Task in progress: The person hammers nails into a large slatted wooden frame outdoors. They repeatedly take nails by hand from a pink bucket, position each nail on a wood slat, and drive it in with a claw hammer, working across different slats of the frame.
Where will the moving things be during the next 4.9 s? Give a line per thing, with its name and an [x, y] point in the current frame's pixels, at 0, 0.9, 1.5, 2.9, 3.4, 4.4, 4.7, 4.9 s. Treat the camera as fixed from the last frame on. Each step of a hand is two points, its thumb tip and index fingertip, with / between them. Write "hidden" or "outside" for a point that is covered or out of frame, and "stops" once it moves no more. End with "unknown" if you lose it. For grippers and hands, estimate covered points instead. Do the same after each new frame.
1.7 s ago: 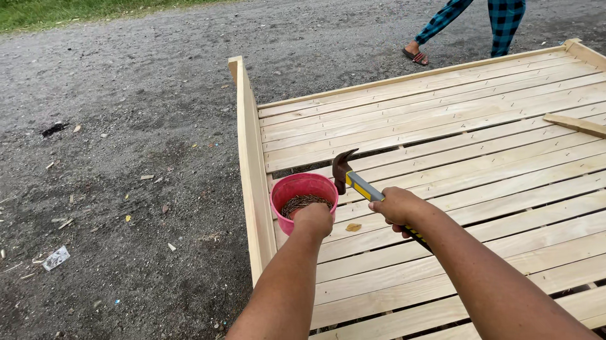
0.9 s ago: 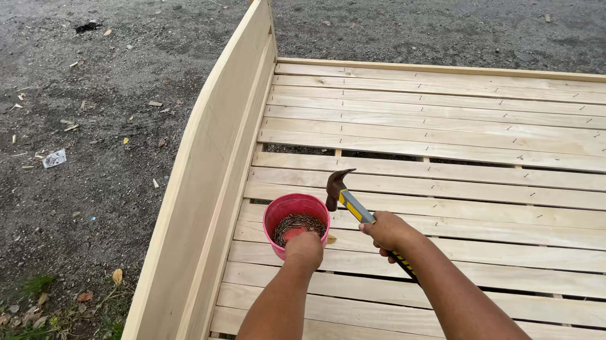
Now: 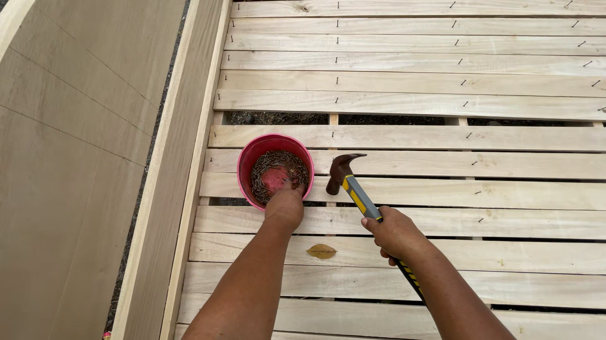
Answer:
claw hammer with gray and yellow handle: [367, 208] [365, 238] [369, 282] [362, 288] [364, 288] [370, 302] stops
pink bucket of nails: [276, 172] [277, 206] [273, 218] stops
left hand: [295, 198]/[304, 185] [294, 223]/[285, 202] [298, 240]/[277, 225] [291, 235]/[298, 227] [335, 265]/[334, 262] [330, 253]/[329, 251] stops
right hand: [363, 218]/[373, 228] [357, 248]/[368, 248] [359, 295]/[368, 297] [355, 297]/[365, 301] [355, 298]/[366, 300] [362, 317]/[372, 321] [365, 320]/[374, 324] [365, 323]/[376, 327]

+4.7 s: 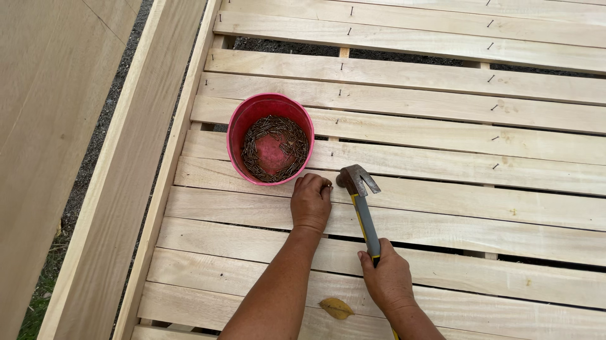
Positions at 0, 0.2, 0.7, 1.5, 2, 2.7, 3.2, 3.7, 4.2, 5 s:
claw hammer with gray and yellow handle: [369, 233] [370, 236] [368, 237] [362, 238] [365, 235] [373, 237] [373, 239] [358, 261] [317, 267] [367, 271]
pink bucket of nails: [270, 139] [270, 139] [270, 139] [270, 139] [270, 139] [265, 172] [264, 174] [264, 174] [243, 171] [248, 166]
small metal nail: [329, 186] [329, 184] [324, 188] [317, 195] [325, 180] [329, 187] stops
small metal nail: hidden hidden hidden hidden hidden hidden hidden hidden [282, 180] [324, 215]
left hand: [329, 187]/[328, 185] [331, 186]/[329, 186] [328, 189]/[327, 187] [315, 194]/[315, 193] [324, 192]/[327, 190] [277, 192]/[281, 180] [270, 180]/[272, 172] [274, 187]/[280, 182] [281, 179]/[280, 175] [324, 215]/[324, 214]
right hand: [360, 251]/[370, 257] [361, 253]/[373, 260] [361, 255]/[376, 261] [359, 259]/[371, 261] [360, 255]/[374, 263] [362, 253]/[377, 255] [362, 257]/[375, 261] [347, 278]/[360, 284] [309, 287]/[322, 294] [357, 289]/[371, 295]

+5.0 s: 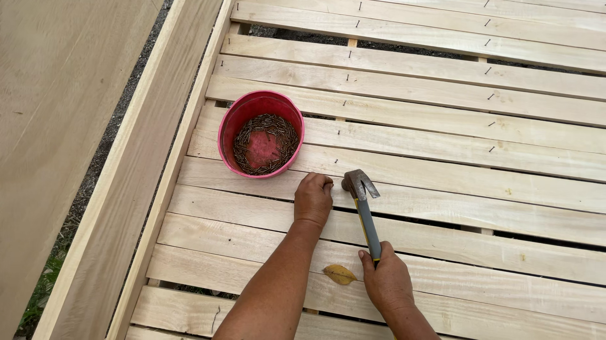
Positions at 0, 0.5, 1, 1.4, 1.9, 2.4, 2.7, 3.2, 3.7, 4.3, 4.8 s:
claw hammer with gray and yellow handle: [370, 235] [373, 236] [373, 233] [373, 232] [365, 240] [368, 231] [367, 231] [368, 232] [368, 232] [369, 253] [369, 256]
pink bucket of nails: [261, 134] [261, 134] [261, 134] [261, 134] [261, 134] [261, 134] [261, 147] [262, 153] stops
small metal nail: hidden hidden hidden hidden hidden hidden hidden hidden [277, 171] [325, 217] [326, 223]
left hand: [331, 183]/[331, 183] [333, 187]/[332, 186] [322, 191]/[321, 191] [321, 191]/[320, 191] [320, 192]/[320, 192] [281, 154]/[282, 148] [275, 167]/[273, 159] [285, 170]/[286, 168] [276, 169]/[278, 164] [326, 216]/[326, 215] [326, 224]/[325, 222]
right hand: [361, 251]/[374, 258] [363, 251]/[374, 260] [359, 247]/[372, 257] [358, 247]/[371, 259] [353, 254]/[366, 264] [358, 244]/[371, 252] [357, 243]/[370, 252] [358, 244]/[370, 253] [358, 246]/[370, 254] [358, 267]/[370, 272] [358, 271]/[371, 278]

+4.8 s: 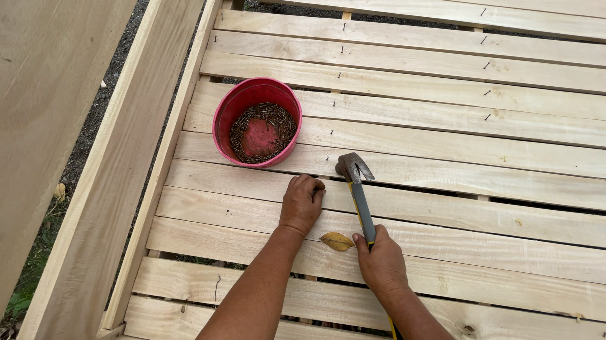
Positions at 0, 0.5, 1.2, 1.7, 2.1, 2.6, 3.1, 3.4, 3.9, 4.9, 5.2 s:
claw hammer with gray and yellow handle: [365, 220] [364, 237] [365, 242] [359, 241] [359, 237] [364, 214] stops
pink bucket of nails: [258, 123] [258, 123] [258, 123] [258, 123] [258, 123] [258, 123] [254, 133] [256, 138] stops
left hand: [323, 190]/[322, 188] [324, 191]/[323, 190] [315, 195]/[314, 194] [305, 196]/[304, 196] [304, 197]/[303, 197] [295, 158]/[299, 151] [267, 152]/[267, 147] [272, 160]/[277, 153] [278, 163]/[286, 158] [290, 159]/[286, 155] [288, 166]/[295, 160]
right hand: [354, 234]/[367, 242] [355, 251]/[369, 260] [354, 258]/[369, 267] [352, 257]/[367, 267] [350, 253]/[363, 262] [352, 228]/[366, 238] [353, 225]/[367, 234] stops

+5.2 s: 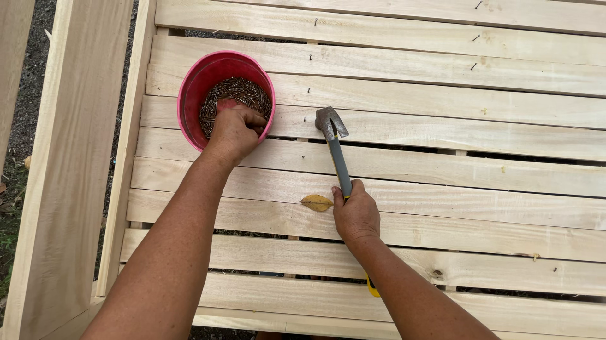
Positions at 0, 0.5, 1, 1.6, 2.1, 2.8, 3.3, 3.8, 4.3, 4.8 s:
claw hammer with gray and yellow handle: [343, 175] [342, 175] [344, 178] [345, 199] [346, 226] [346, 242] [350, 237] [351, 231] [352, 236] [347, 220]
pink bucket of nails: [226, 102] [226, 102] [226, 102] [226, 102] [226, 102] [226, 102] [226, 102] [226, 102] [226, 102] [228, 117]
small metal nail: hidden [293, 152] [298, 185] stops
left hand: [260, 132]/[268, 125] [291, 158]/[291, 154] [298, 185]/[298, 183] [297, 187]/[297, 186] [299, 189]/[298, 189] [296, 192]/[297, 191] [285, 192]/[285, 191] [284, 192]/[285, 191] [274, 169]/[276, 165] [248, 151]/[241, 132]
right hand: [334, 187]/[346, 196] [335, 188]/[346, 194] [335, 193]/[347, 198] [334, 214]/[346, 218] [334, 238]/[348, 247] [339, 258]/[356, 262] [344, 252]/[359, 257] [344, 249]/[359, 252] [345, 251]/[360, 255] [337, 231]/[353, 236]

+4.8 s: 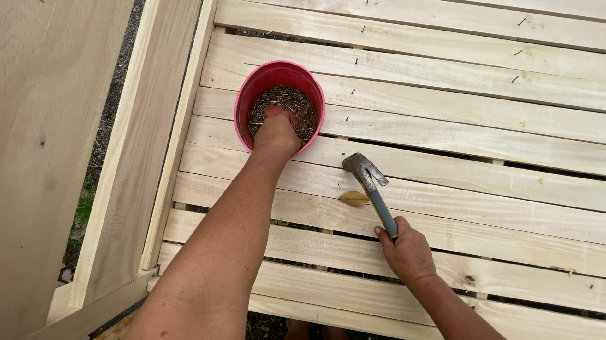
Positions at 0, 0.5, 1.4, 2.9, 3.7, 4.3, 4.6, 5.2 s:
claw hammer with gray and yellow handle: [385, 216] [385, 216] [390, 231] [389, 264] [386, 266] [383, 266] [384, 265] [383, 249]
left hand: [297, 142]/[290, 125] [294, 132]/[297, 125] [330, 215]/[328, 215] [336, 216]/[332, 216] [318, 219]/[324, 209] [316, 218]/[318, 207] [314, 218]/[315, 208] [282, 143]/[285, 134]
right hand: [376, 226]/[390, 232] [376, 225]/[389, 233] [381, 244]/[396, 249] [378, 276]/[395, 281] [374, 279]/[390, 281] [372, 282]/[386, 282] [380, 285]/[399, 292] [373, 264]/[387, 273]

